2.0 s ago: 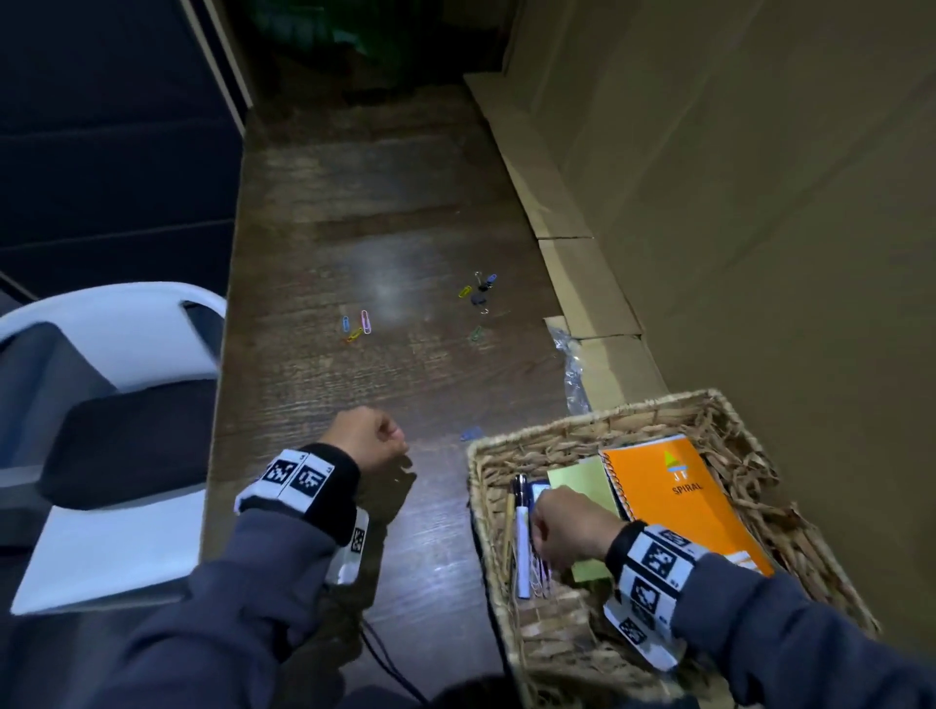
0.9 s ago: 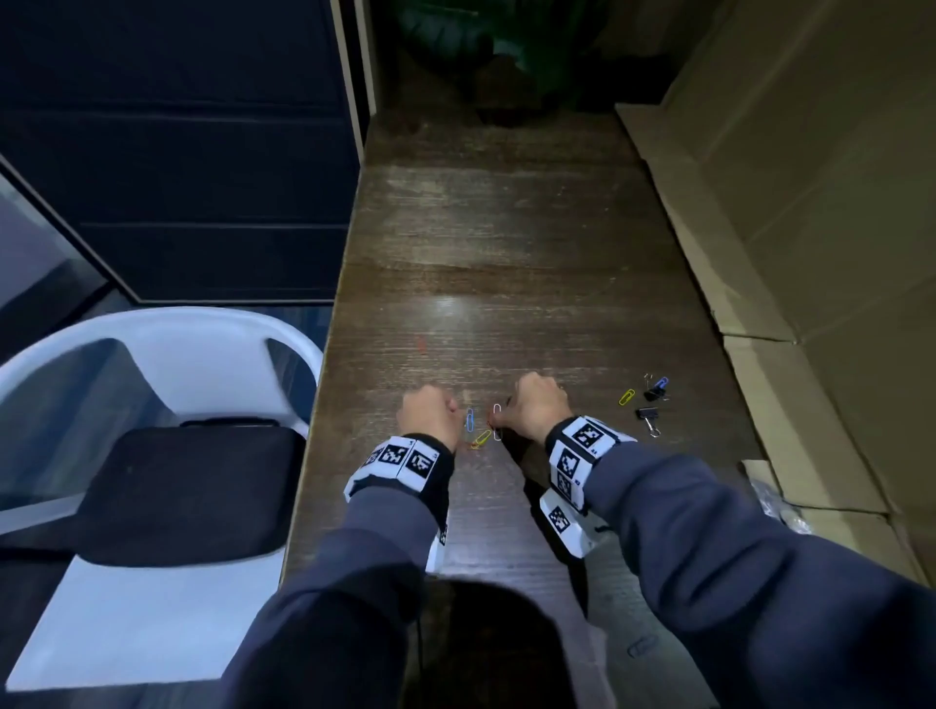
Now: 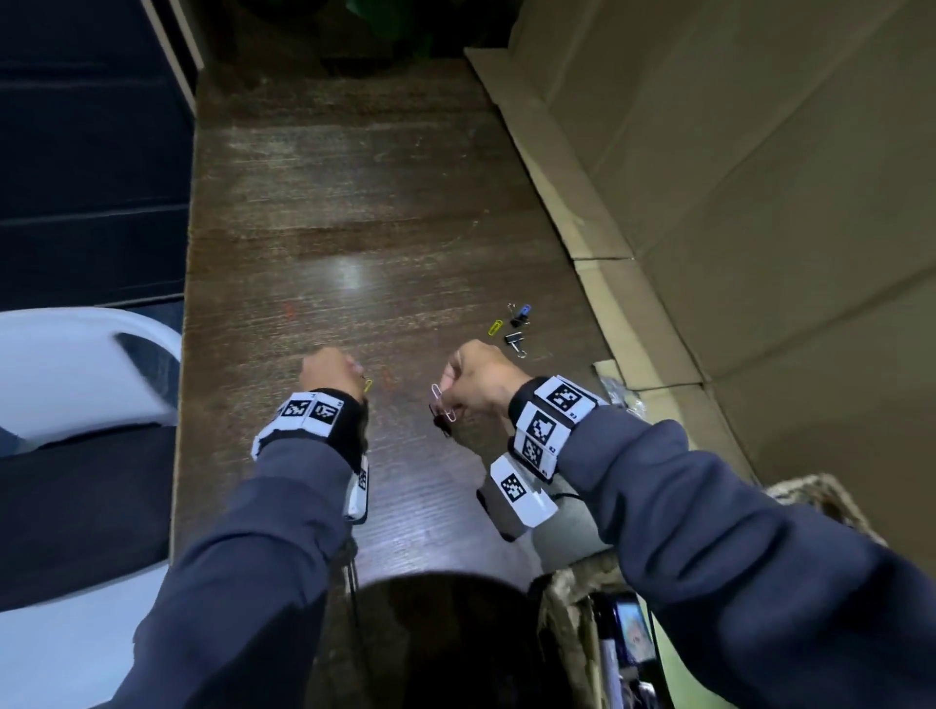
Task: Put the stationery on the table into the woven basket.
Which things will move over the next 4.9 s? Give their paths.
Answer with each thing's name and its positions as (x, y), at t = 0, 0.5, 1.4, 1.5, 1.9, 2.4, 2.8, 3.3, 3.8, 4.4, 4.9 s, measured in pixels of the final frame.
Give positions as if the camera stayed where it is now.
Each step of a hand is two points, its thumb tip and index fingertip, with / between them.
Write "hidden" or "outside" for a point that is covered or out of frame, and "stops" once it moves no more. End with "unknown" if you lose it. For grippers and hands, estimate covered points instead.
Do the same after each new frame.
pink paper clip: (443, 403) (647, 570) hidden hidden hidden hidden hidden hidden hidden hidden hidden
light blue paper clip: (460, 420) (567, 465) hidden hidden hidden hidden hidden hidden hidden hidden hidden
left hand: (346, 367)/(355, 373) (569, 470)/(567, 474) (706, 675)/(720, 694) (698, 697)/outside (618, 559)/(616, 556) (287, 402)/(296, 401) (252, 324)/(261, 328) (299, 312)/(281, 324) (314, 327)/(302, 333) (639, 561)/(638, 565) outside/(682, 703)
right hand: (447, 404)/(448, 401) (643, 546)/(630, 543) (774, 657)/(777, 662) (778, 664)/(780, 672) (721, 566)/(729, 590) (409, 367)/(407, 381) (395, 366)/(404, 370) (425, 366)/(435, 377) (638, 485)/(638, 473) (656, 674)/(647, 691) (713, 664)/(720, 678)

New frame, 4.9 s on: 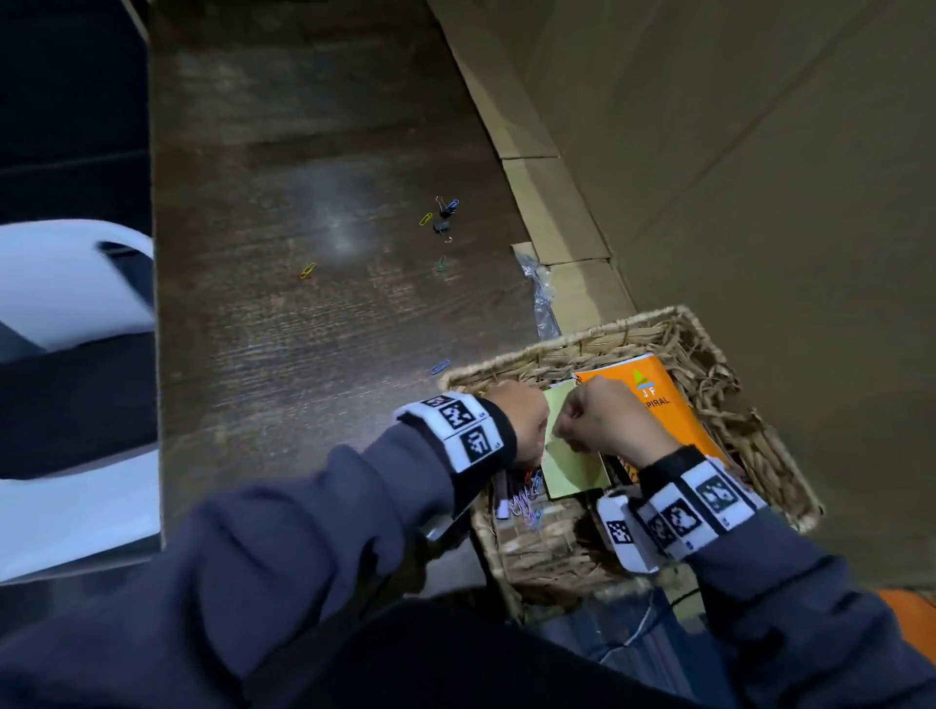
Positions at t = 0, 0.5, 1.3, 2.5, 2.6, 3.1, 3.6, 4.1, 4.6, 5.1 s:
yellow paper clip: (307, 269) (307, 269) (307, 269) (405, 239) (441, 270) hidden hidden hidden hidden hidden
left hand: (535, 451)/(532, 451) (538, 438)/(534, 433) (269, 276)/(271, 272) (292, 267)/(303, 275) (299, 269)/(302, 274) (395, 275)/(397, 277) (535, 457)/(534, 453) (530, 462)/(527, 458) (421, 334)/(425, 339) (432, 358)/(425, 359)
right hand: (560, 428)/(566, 439) (587, 417)/(593, 436) (321, 246)/(322, 253) (418, 251)/(417, 248) (458, 284)/(453, 278) (541, 462)/(535, 470) (566, 424)/(574, 427) (577, 449)/(588, 450) (572, 399)/(586, 408) (461, 223)/(460, 234)

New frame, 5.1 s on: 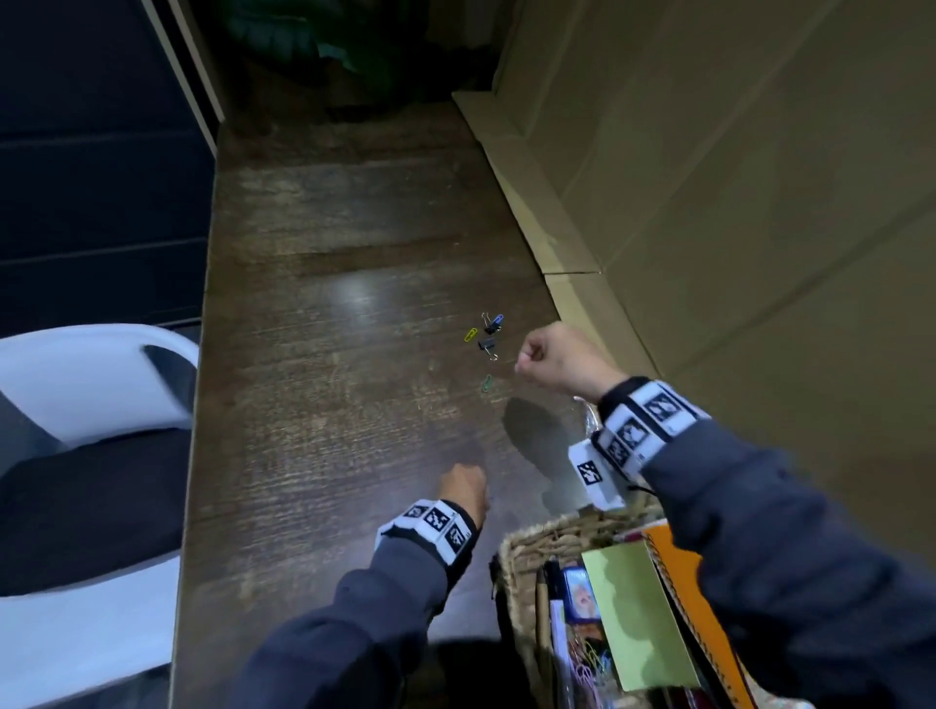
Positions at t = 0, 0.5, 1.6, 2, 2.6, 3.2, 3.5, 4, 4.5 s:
black binder clip: (487, 346) (487, 346) (487, 346) (487, 346) (487, 346) (487, 346) (487, 345) (540, 340) (618, 527)
left hand: (479, 493)/(470, 491) (410, 509)/(406, 515) (614, 603)/(609, 600) (613, 643)/(612, 654) (627, 571)/(604, 576) (442, 355)/(452, 354) (443, 325)/(450, 323) (480, 340)/(461, 336) (478, 337)/(474, 336)
right hand: (525, 366)/(523, 376) (490, 377)/(497, 367) (605, 636)/(604, 647) (683, 622)/(682, 624) (690, 587)/(697, 614) (496, 352)/(492, 341) (483, 354)/(486, 345) (538, 348)/(533, 343) (616, 544)/(600, 527)

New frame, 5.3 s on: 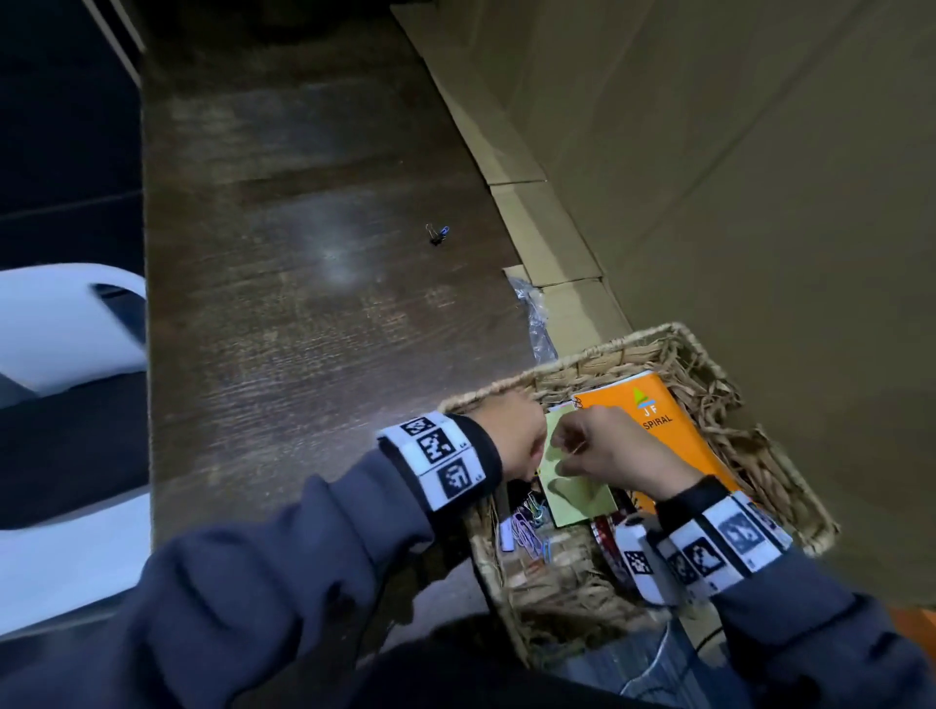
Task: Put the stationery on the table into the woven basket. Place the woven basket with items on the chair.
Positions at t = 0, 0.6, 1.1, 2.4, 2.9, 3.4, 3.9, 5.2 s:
woven basket: (629, 490) (629, 490) (629, 490) (629, 490) (629, 490) (629, 490) (629, 490) (253, 469)
black binder clip: (529, 447) (529, 500) hidden hidden hidden hidden hidden hidden
black binder clip: (436, 237) (436, 237) (439, 236) (460, 354) hidden hidden hidden hidden
left hand: (529, 466)/(535, 461) (543, 417)/(534, 420) (440, 233)/(440, 219) (450, 324)/(458, 326) (531, 467)/(531, 478) (486, 452)/(488, 449) (497, 537)/(465, 528) outside
right hand: (556, 473)/(554, 454) (572, 414)/(578, 410) (493, 233)/(485, 230) (453, 277)/(456, 276) (546, 327)/(535, 338) (545, 467)/(543, 477) (639, 421)/(640, 414) (447, 437)/(443, 385)

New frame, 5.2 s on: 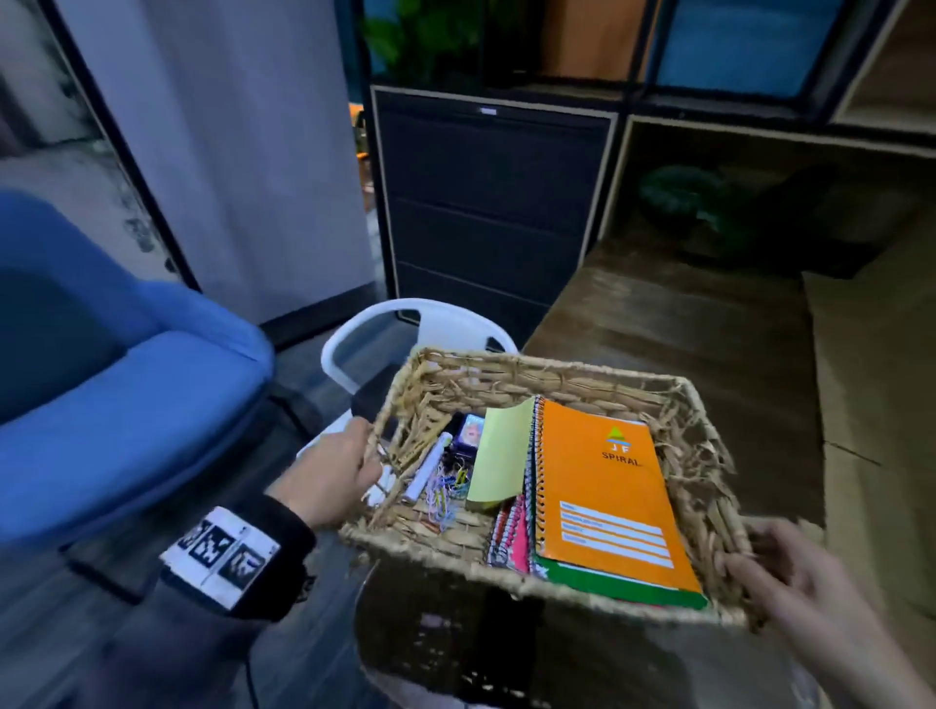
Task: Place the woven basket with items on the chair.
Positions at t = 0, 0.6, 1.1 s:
woven basket: (544, 482) (399, 354) (420, 371)
left hand: (379, 454)/(367, 451) (289, 319)/(280, 320) (340, 331)/(341, 328)
right hand: (699, 559)/(713, 529) (465, 385)/(471, 367) (446, 389)/(457, 384)

